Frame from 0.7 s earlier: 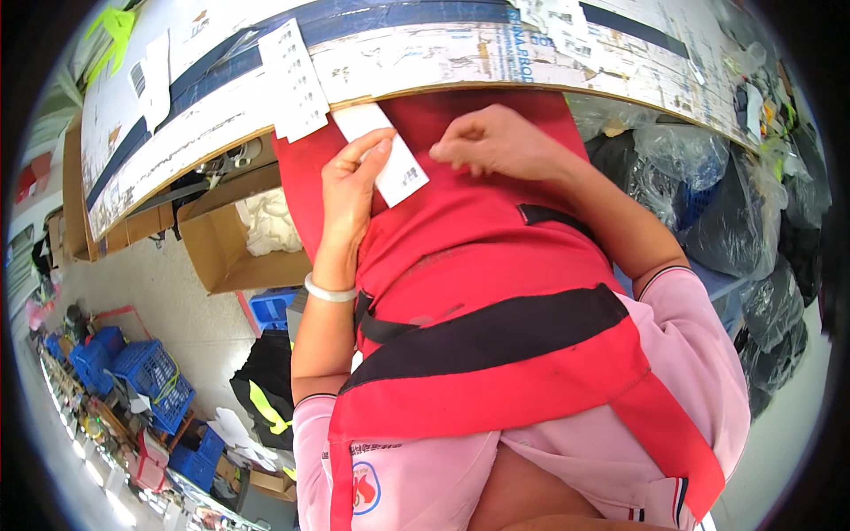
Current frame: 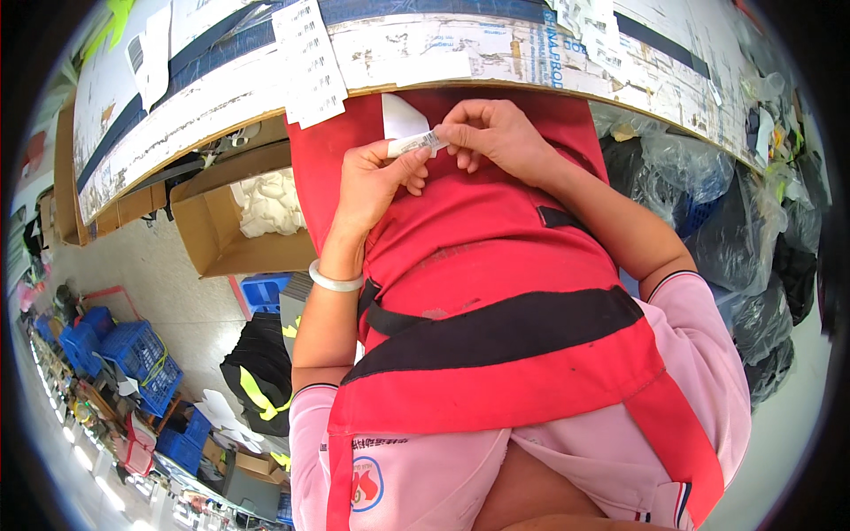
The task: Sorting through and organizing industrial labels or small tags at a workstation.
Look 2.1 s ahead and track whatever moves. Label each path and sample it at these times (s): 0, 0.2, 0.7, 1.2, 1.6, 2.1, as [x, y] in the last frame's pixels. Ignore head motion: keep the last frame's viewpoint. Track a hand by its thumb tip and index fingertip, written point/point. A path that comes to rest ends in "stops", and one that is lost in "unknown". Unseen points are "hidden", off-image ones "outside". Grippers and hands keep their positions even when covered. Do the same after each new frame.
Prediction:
white label backing strip: [402, 126] [406, 125] [405, 143] stops
small barcode sticker: [422, 141] [428, 142] [426, 70] [423, 69] [420, 69] [476, 60]
left hand: [423, 154]/[428, 151] [428, 153]/[428, 156] [389, 127]/[420, 141] [396, 129]/[421, 142] [396, 129]/[420, 141] [401, 134]/[418, 138]
right hand: [442, 134]/[442, 143] [445, 130]/[444, 132] [447, 57]/[449, 63] [439, 56]/[444, 63] [436, 57]/[440, 65] [501, 49]/[494, 57]

